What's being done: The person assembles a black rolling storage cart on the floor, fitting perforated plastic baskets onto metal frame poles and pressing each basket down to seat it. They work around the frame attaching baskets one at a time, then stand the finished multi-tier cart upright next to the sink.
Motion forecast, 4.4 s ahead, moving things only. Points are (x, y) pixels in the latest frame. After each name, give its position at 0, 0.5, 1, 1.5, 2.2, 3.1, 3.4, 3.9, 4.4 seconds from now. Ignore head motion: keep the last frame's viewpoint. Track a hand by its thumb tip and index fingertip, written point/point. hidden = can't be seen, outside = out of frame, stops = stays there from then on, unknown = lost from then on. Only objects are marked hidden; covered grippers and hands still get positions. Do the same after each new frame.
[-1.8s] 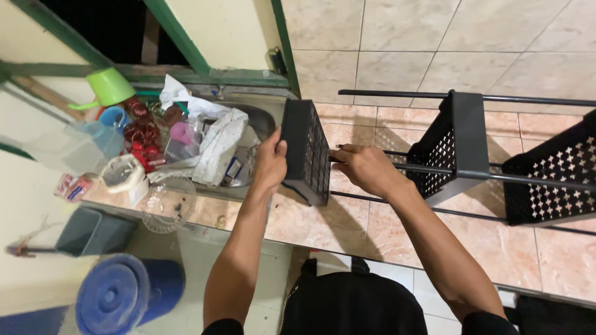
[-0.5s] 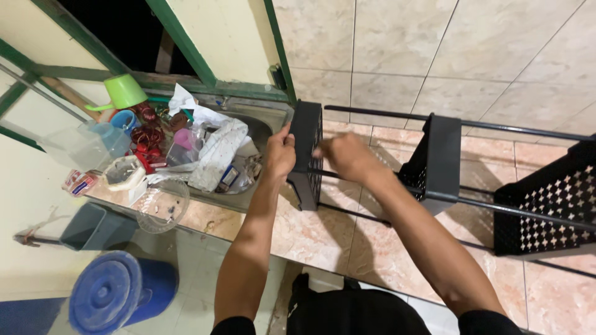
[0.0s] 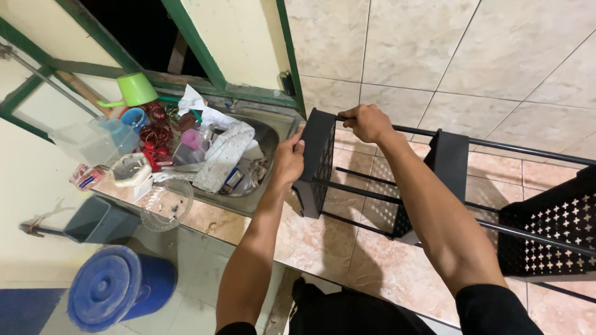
black perforated plastic basket: (316, 162) (316, 162) (316, 159) (319, 157) (314, 155) (303, 160) stops
black multi-tier rolling cart: (475, 197) (473, 196) (474, 191) (475, 194) (484, 197) (466, 197) (456, 191) (451, 185) (447, 186)
left hand: (302, 140)/(302, 126) (303, 140)/(303, 125) (306, 140)/(304, 124) (307, 141)/(307, 126) (308, 196)/(309, 189) (287, 187)/(285, 190) (290, 177)/(286, 177) (291, 168)/(293, 161) (292, 166)/(291, 156)
right hand: (346, 124)/(338, 115) (345, 121)/(339, 117) (322, 185)/(327, 178) (325, 180)/(322, 173) (404, 228)/(447, 216) (398, 200)/(429, 195) (394, 184)/(422, 183) (391, 173)/(418, 165) (303, 208)/(301, 201)

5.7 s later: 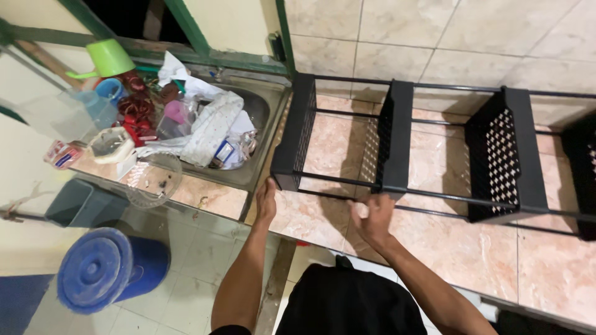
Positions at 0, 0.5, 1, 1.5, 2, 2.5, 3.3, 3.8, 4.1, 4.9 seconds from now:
black perforated plastic basket: (294, 131) (298, 130) (288, 133) (284, 119) (284, 113) (284, 114) (284, 111) (283, 113) (280, 111) (232, 114)
black multi-tier rolling cart: (442, 149) (447, 150) (457, 151) (452, 121) (443, 124) (444, 123) (444, 122) (453, 120) (456, 119) (425, 121)
left hand: (272, 173)/(276, 169) (285, 175)/(283, 169) (273, 156)/(264, 139) (268, 116)/(262, 110) (265, 112)/(259, 107) (267, 112)/(262, 107) (270, 114)/(265, 109) (262, 130)/(243, 128) (322, 171)/(329, 179) (342, 171)/(362, 167)
right hand: (349, 200)/(359, 198) (373, 192)/(405, 190) (393, 164)/(435, 150) (395, 107)/(431, 88) (290, 146)/(285, 135) (292, 144)/(290, 135) (290, 144)/(294, 138) (342, 152)/(361, 111) (378, 156)/(405, 103) (357, 140)/(369, 96)

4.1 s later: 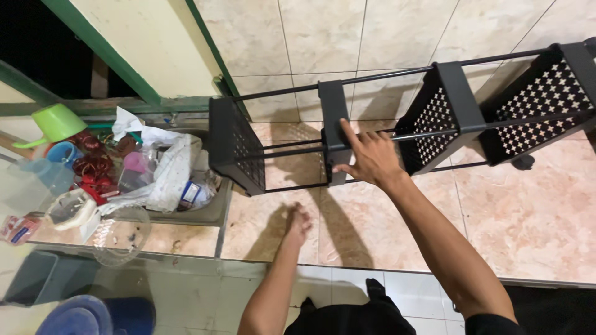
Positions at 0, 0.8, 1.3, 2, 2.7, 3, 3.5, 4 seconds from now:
black perforated plastic basket: (237, 146) (191, 157) (98, 86) outside outside outside outside outside
black multi-tier rolling cart: (391, 126) (369, 130) (343, 99) (317, 47) (332, 32) (340, 23) (359, 10) (357, 17)
left hand: (290, 192)/(298, 198) (308, 189)/(326, 181) (275, 174)/(262, 172) (217, 112)/(196, 95) (237, 50)/(210, 28) (238, 23)/outside outside outside
right hand: (334, 169)/(346, 119) (311, 159)/(313, 119) (303, 97)/(310, 52) outside outside outside outside outside

